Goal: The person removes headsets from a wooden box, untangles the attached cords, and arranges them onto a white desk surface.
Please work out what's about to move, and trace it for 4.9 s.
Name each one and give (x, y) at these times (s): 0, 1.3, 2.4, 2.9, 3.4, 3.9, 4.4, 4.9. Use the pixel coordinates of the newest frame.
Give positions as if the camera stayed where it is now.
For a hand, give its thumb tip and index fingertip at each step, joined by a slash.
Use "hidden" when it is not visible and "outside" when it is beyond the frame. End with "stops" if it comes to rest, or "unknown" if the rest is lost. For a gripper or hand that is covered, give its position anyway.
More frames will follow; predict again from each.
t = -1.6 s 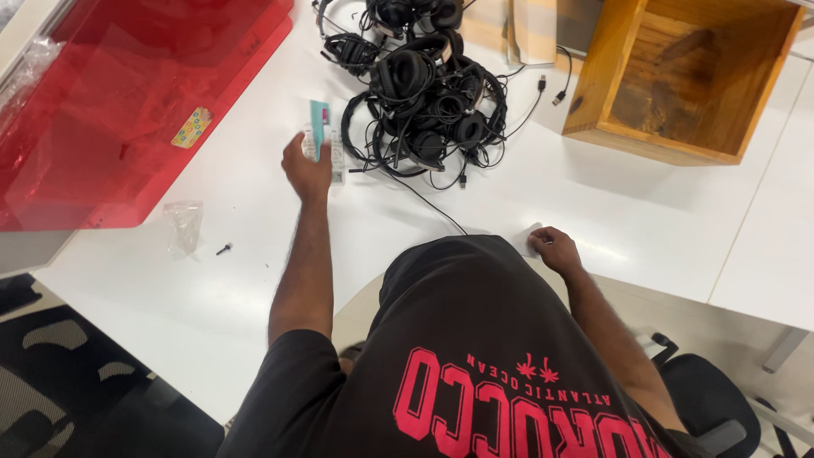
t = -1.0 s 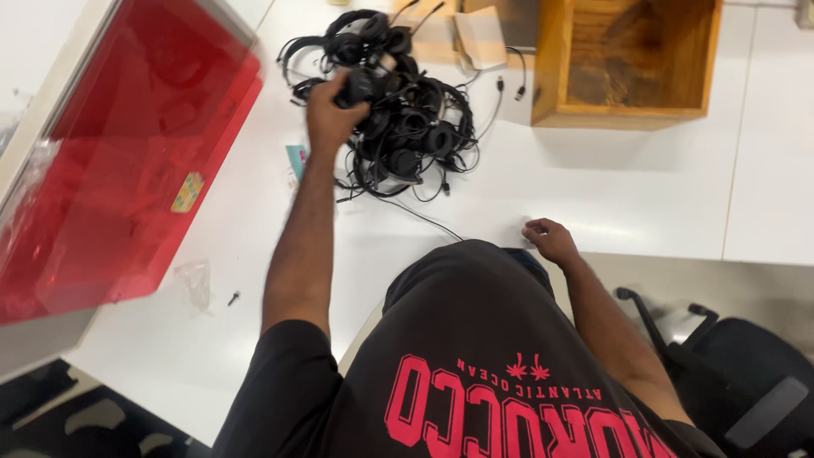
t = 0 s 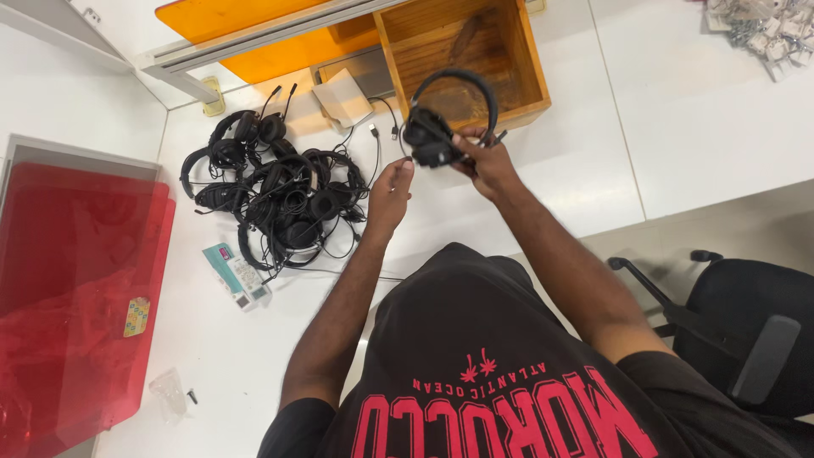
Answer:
wooden box: (464, 61) (471, 89) (470, 163) stops
black headset with large earcups: (448, 121) (477, 246) stops
black headset with microphone: (286, 184) (286, 184) (279, 185) (315, 152) (444, 172) (466, 158) (441, 160) (431, 161)
left hand: (409, 166)/(412, 163) (285, 212)/(259, 197) (266, 189)/(247, 175) (331, 173)/(318, 151) (425, 172)/(435, 164) (425, 197)/(426, 195) (323, 190)/(296, 168) (323, 235)/(297, 201)
right hand: (459, 139)/(466, 133) (465, 177)/(484, 158) (461, 238)/(479, 225) (426, 241)/(429, 202) (466, 184)/(446, 162) (464, 158)/(470, 145) (458, 170)/(467, 151) (452, 199)/(459, 181)

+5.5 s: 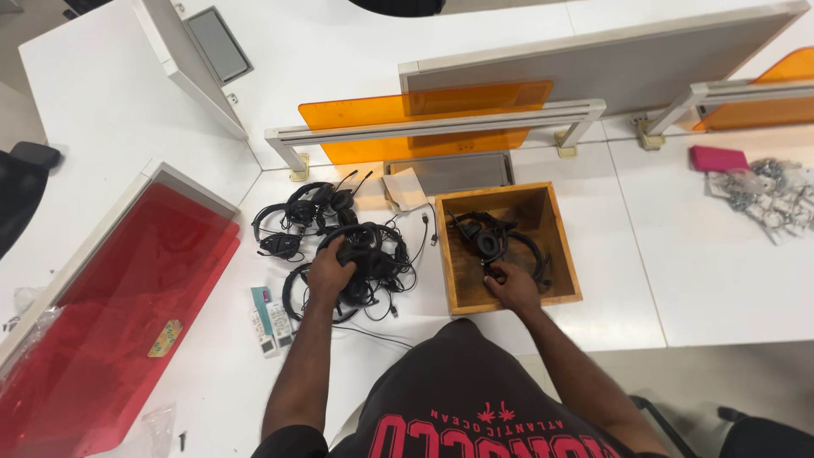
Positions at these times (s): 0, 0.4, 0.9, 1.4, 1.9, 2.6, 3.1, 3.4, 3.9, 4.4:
black headset with white label: (355, 251) (351, 240) (471, 210) (516, 258) (514, 261) (508, 260) (510, 256) (529, 256) stops
black wired headset: hidden hidden (348, 251) (348, 251) (348, 252) (343, 257) (324, 240) (332, 220) (461, 227) (511, 241)
left hand: (352, 267)/(341, 238) (346, 235)/(337, 213) (464, 211)/(461, 176) (427, 243)/(418, 220) (368, 276)/(348, 237) (349, 260)/(340, 253) (325, 244)/(315, 232) (322, 220)/(308, 203) (468, 239)/(460, 213) (495, 258)/(491, 231)
right hand: (486, 279)/(492, 265) (486, 279)/(493, 266) (467, 234)/(493, 201) (522, 251)/(548, 244) (512, 264)/(522, 264) (509, 270)/(529, 250) (507, 263)/(521, 247) (467, 261)/(481, 237) (431, 266)/(490, 206) (503, 238)/(509, 238)

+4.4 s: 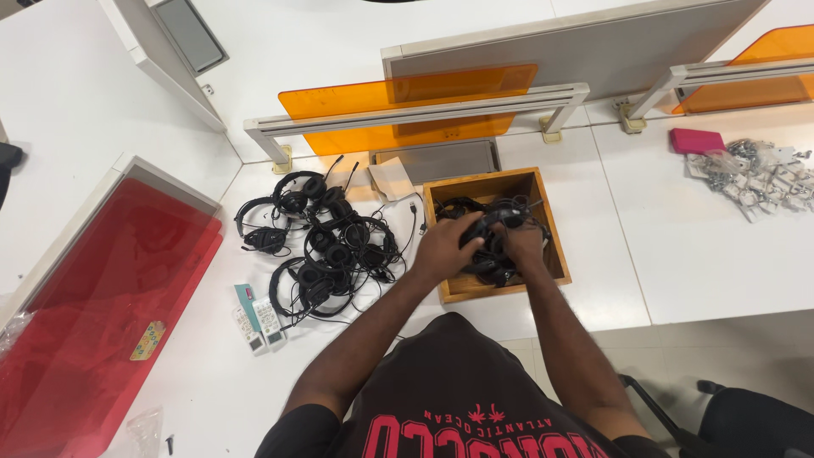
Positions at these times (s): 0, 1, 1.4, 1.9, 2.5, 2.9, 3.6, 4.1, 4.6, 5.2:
black headset with labeled headband: (328, 226) (328, 226) (331, 227) (346, 224) (356, 207) (371, 220) (375, 240) (379, 219) (366, 212) (379, 192)
left hand: (482, 243)/(477, 215) (351, 278)/(349, 268) (354, 264)/(347, 253) (349, 254)/(333, 249) (366, 219)/(355, 224) (376, 235)/(365, 235) (392, 253)/(384, 242) (373, 222)/(332, 176) (345, 221)/(354, 227) (344, 178)/(334, 171)
right hand: (490, 223)/(496, 223) (468, 278)/(476, 269) (468, 277)/(476, 268) (468, 277)/(475, 269) (448, 267)/(457, 242) (381, 261)/(400, 184) (407, 259)/(381, 258) (404, 225)/(377, 213) (391, 223)/(368, 202) (390, 234)/(397, 211)

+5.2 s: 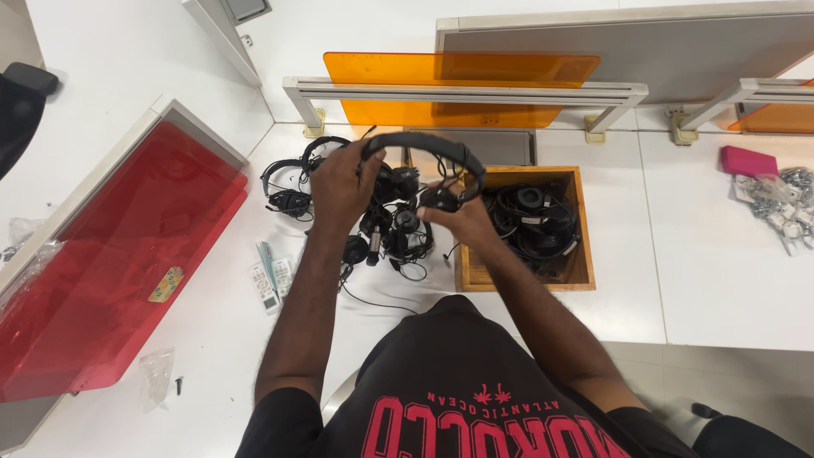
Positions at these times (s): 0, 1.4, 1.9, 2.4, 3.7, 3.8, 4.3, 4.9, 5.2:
black headset with labeled headband: (422, 168) (473, 210) (517, 225) (584, 223) (539, 244) (532, 246) (500, 235) stops
left hand: (382, 151)/(372, 142) (356, 248)/(350, 243) (477, 267)/(462, 215) (523, 234)/(509, 203) (493, 239)/(483, 246) (519, 226)/(513, 237) (467, 240)/(462, 240) (378, 245)/(359, 230) (385, 235)/(351, 213)
right hand: (418, 216)/(427, 193) (477, 240)/(488, 219) (520, 255)/(525, 212) (582, 227)/(609, 196) (528, 275)/(538, 273) (524, 281)/(538, 276) (547, 269)/(562, 252) (481, 269)/(490, 255) (485, 270)/(494, 257)

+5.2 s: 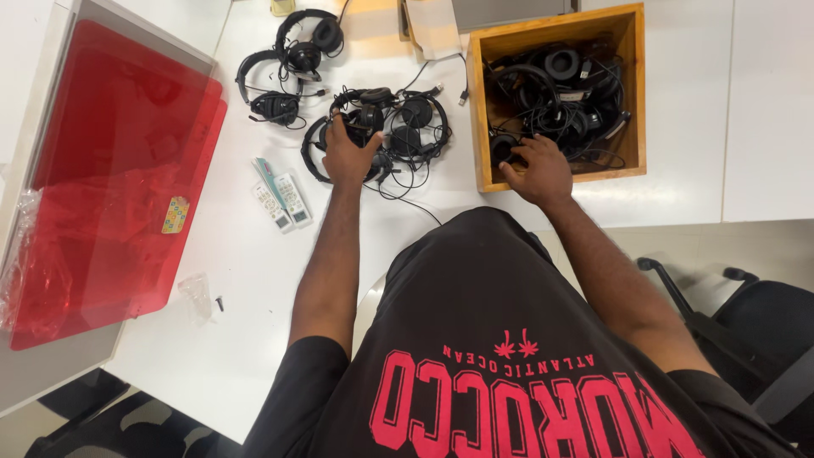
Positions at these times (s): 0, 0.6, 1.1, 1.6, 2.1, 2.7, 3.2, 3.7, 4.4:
black headset with cord-wrapped headband: (362, 114) (371, 126) (462, 150) (525, 133) (591, 115) (713, 68) (552, 99) (719, 54) (538, 129)
black headset with white sticker: (366, 154) (366, 154) (366, 154) (366, 154) (427, 129) (422, 126) (431, 147) (390, 154) (401, 147)
left hand: (382, 137)/(336, 114) (385, 161)/(363, 149) (433, 204)/(439, 153) (430, 156)/(435, 128) (443, 134)/(413, 104) (444, 151)/(418, 95) (443, 175)/(445, 108) (380, 172)/(393, 144) (402, 155)/(401, 134)
right hand: (504, 167)/(516, 149) (499, 165)/(511, 145) (464, 145)/(474, 109) (553, 104)/(571, 85) (660, 72)/(691, 62) outside (605, 67)/(626, 60) (811, 26)/(808, 24) (582, 86)/(601, 82)

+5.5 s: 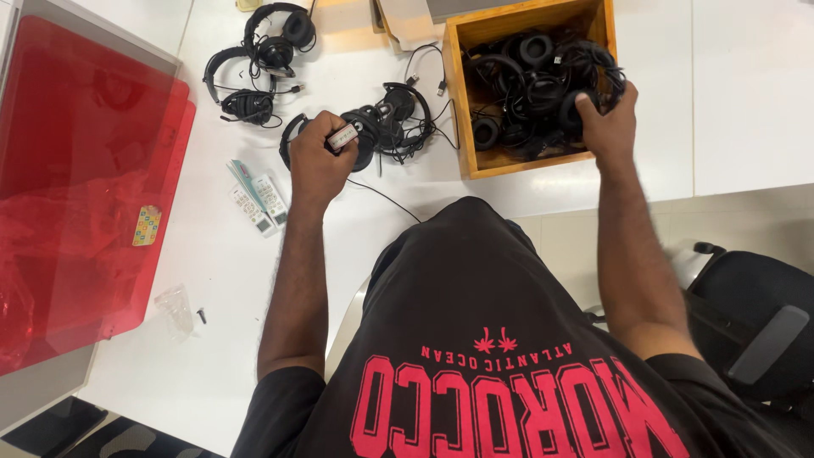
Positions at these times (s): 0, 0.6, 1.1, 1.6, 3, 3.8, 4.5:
black headset with cord-wrapped headband: (575, 92) (592, 116) stops
black headset with white sticker: (354, 137) (429, 125) (417, 58) outside hidden hidden hidden
small black headset: (403, 121) (403, 121) (403, 121) (403, 121) (391, 141) (613, 2) (551, 71)
left hand: (352, 136)/(343, 136) (420, 163)/(405, 150) (423, 136)/(407, 99) (359, 111)/(349, 92) (400, 152)/(375, 113) (590, 69)/outside (495, 139)/(481, 100)
right hand: (580, 101)/(616, 83) (429, 197)/(448, 66) (472, 67)/(484, 8) outside (483, 182)/(487, 155) (493, 180)/(494, 162) (504, 177)/(502, 158)

